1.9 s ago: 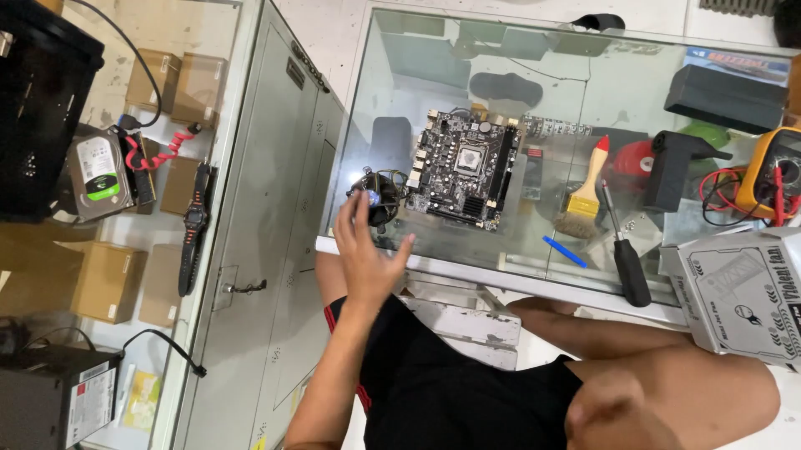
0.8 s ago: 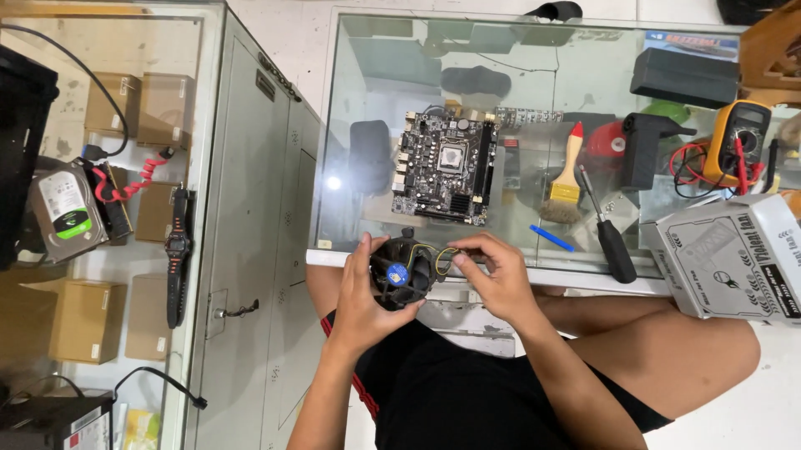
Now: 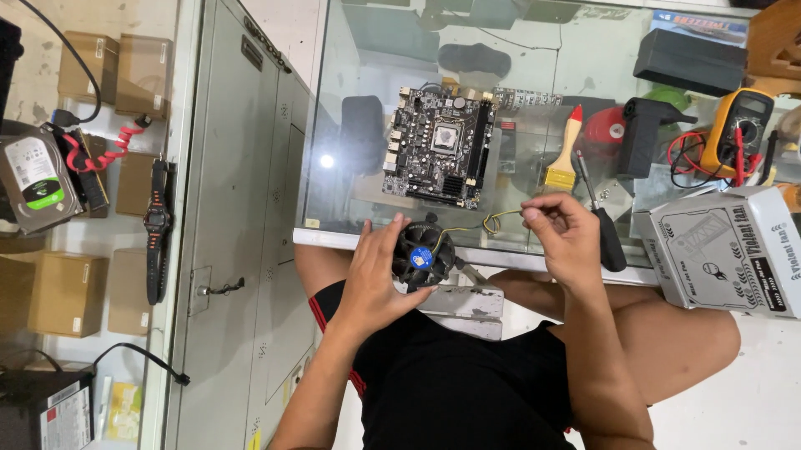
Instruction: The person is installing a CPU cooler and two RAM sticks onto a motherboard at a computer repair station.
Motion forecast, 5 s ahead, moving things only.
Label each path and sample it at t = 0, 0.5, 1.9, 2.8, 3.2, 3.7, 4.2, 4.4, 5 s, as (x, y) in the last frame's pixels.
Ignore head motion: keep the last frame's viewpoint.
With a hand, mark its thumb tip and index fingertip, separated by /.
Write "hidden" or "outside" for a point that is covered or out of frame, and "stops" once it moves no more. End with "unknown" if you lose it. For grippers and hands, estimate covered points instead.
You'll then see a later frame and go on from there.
black CPU cooler fan with blue label: (422, 256) (437, 244) (476, 285) (472, 206) (483, 178) (459, 127) (444, 128) (441, 130) (456, 129)
left hand: (433, 284)/(399, 212) (464, 263)/(389, 211) (443, 314)/(515, 229) (501, 231)/(427, 202) (468, 228)/(446, 170) (351, 170)/(324, 132) (360, 179)/(345, 139) (370, 175)/(359, 138) (409, 133)/(397, 130)
right hand: (527, 210)/(526, 203) (503, 235)/(519, 209) (510, 288)/(514, 225) (474, 243)/(498, 182) (469, 201)/(501, 133) (443, 157)/(475, 97) (424, 164)/(459, 102) (421, 166)/(462, 101) (490, 136)/(508, 126)

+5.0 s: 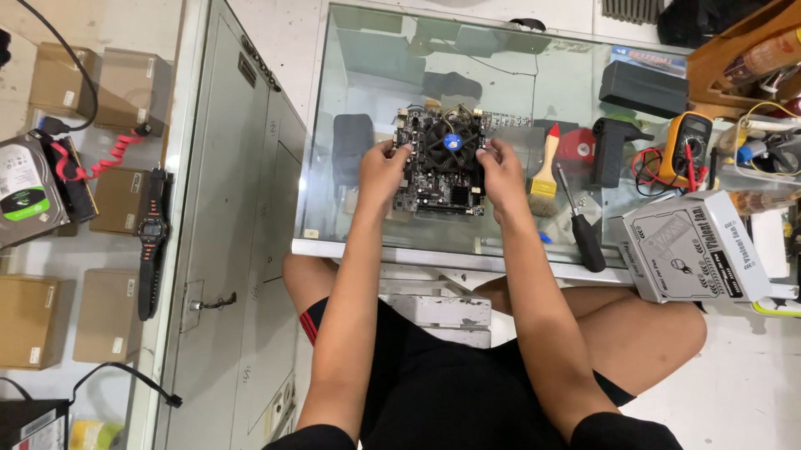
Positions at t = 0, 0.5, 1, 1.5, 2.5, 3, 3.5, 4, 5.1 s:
black CPU cooler fan with blue label: (449, 143) (468, 170) (465, 184) (464, 180) (465, 189) (478, 172) (469, 161) stops
black motherboard: (441, 161) (454, 190) (459, 200) (455, 196) (451, 201) (466, 194) (460, 183) (453, 184) (450, 186)
left hand: (407, 146)/(393, 143) (422, 196)/(415, 179) (452, 206)/(446, 188) (447, 202)/(442, 181) (446, 207)/(446, 190) (438, 202)/(433, 187) (426, 190)/(422, 182) (429, 184)/(431, 174) (424, 186)/(427, 185)
right hand: (481, 149)/(495, 141) (497, 168)/(500, 153) (449, 181)/(440, 161) (446, 161)/(443, 159) (446, 175)/(446, 163) (514, 151)/(507, 132) (489, 188)/(496, 172) stops

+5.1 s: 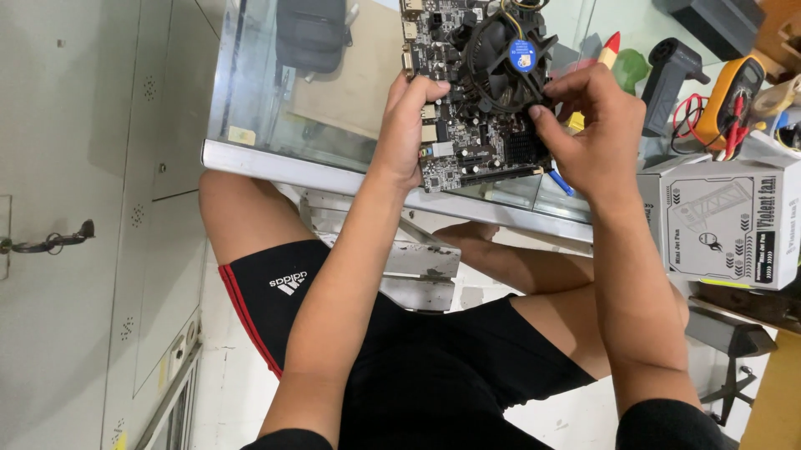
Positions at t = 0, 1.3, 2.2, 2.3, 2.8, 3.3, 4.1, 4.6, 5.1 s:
black CPU cooler fan with blue label: (511, 60) (510, 69) (509, 79) (511, 78) (511, 77) (512, 77) (519, 126) (478, 150) (476, 133)
black motherboard: (481, 95) (474, 101) (478, 102) (478, 103) (476, 106) (479, 109) (478, 145) (443, 177) (442, 166)
left hand: (442, 88)/(438, 88) (440, 84)/(455, 95) (452, 92)/(474, 95) (452, 92)/(474, 97) (458, 91)/(482, 92) (458, 88)/(486, 89) (423, 146)/(435, 163) (414, 141)/(424, 156) (410, 131)/(429, 140)
right hand: (537, 105)/(552, 95) (536, 114)/(556, 103) (481, 120)/(476, 115) (493, 113)/(479, 115) (486, 118)/(485, 123) (475, 128)/(486, 134) (591, 71)/(589, 44) (595, 99)/(583, 85) (587, 98)/(581, 86)

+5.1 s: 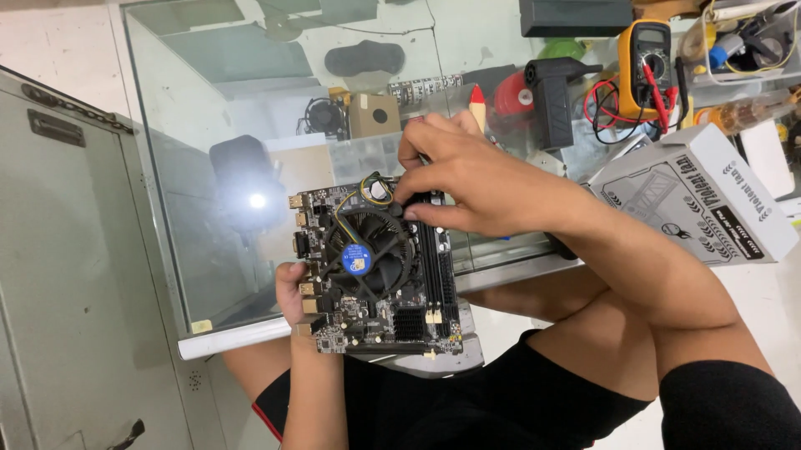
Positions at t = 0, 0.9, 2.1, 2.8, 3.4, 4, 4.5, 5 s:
black CPU cooler fan with blue label: (365, 255) (387, 260) (408, 242) (349, 219) (338, 224) (345, 237) (362, 233) (405, 231)
black motherboard: (377, 271) (383, 272) (400, 259) (338, 247) (329, 251) (332, 260) (345, 257) (385, 243)
left hand: (334, 259)/(356, 255) (322, 260)/(367, 247) (339, 255)/(364, 246) (308, 250)/(326, 255) (299, 249)/(318, 261) (289, 267)/(305, 278) (303, 265)/(328, 262) (355, 253)/(374, 249)
right hand: (408, 217)/(401, 208) (414, 226)/(407, 217) (423, 206)/(419, 180) (361, 251)/(407, 183) (342, 262)/(382, 189) (398, 238)/(395, 224) (409, 233)/(415, 229) (388, 218)/(392, 173)

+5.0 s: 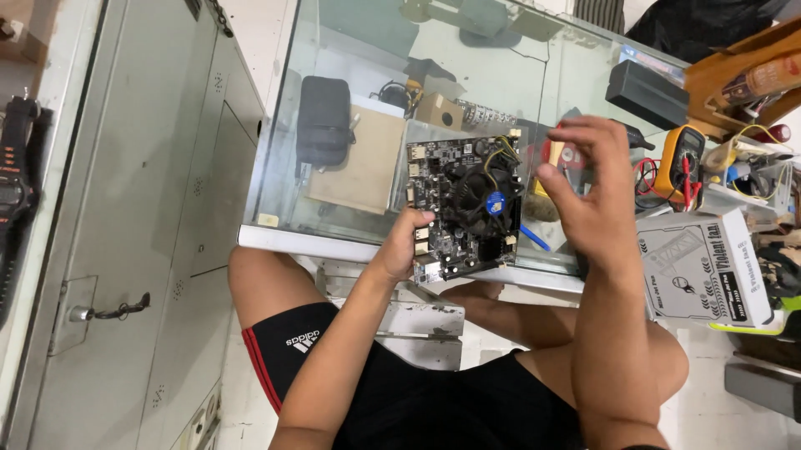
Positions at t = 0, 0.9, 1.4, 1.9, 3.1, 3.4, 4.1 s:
black CPU cooler fan with blue label: (486, 204) (486, 204) (499, 225) stops
black motherboard: (463, 209) (462, 210) (473, 226) stops
left hand: (436, 207)/(447, 212) (441, 208)/(459, 189) (439, 230)/(452, 204) (432, 227)/(446, 214) (449, 217)/(455, 212) stops
right hand: (535, 166)/(554, 133) (468, 170)/(456, 144) (549, 151)/(532, 143) (537, 160)/(533, 152) (508, 162)/(505, 152) stops

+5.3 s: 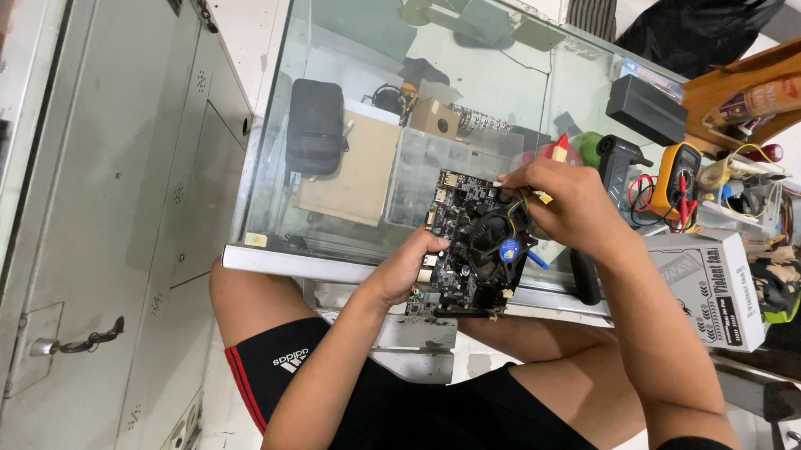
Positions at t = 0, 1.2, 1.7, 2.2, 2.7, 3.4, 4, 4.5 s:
black CPU cooler fan with blue label: (498, 247) (500, 250) (499, 250) (499, 251) (499, 250) (497, 248) (502, 239) (477, 195)
black motherboard: (469, 246) (470, 249) (470, 246) (467, 247) (468, 247) (462, 246) (471, 241) (458, 210)
left hand: (452, 239)/(456, 237) (450, 238)/(461, 231) (445, 242)/(460, 244) (447, 244)/(461, 254) (449, 247)/(475, 222) (452, 249)/(478, 235) (446, 237)/(460, 233) (438, 189)/(442, 196)
right hand: (519, 192)/(509, 191) (514, 194)/(512, 192) (524, 190)/(518, 191) (538, 197)/(519, 196) (550, 205)/(525, 204) (524, 195)/(518, 205) (524, 188)/(520, 144) (517, 220)/(512, 200)

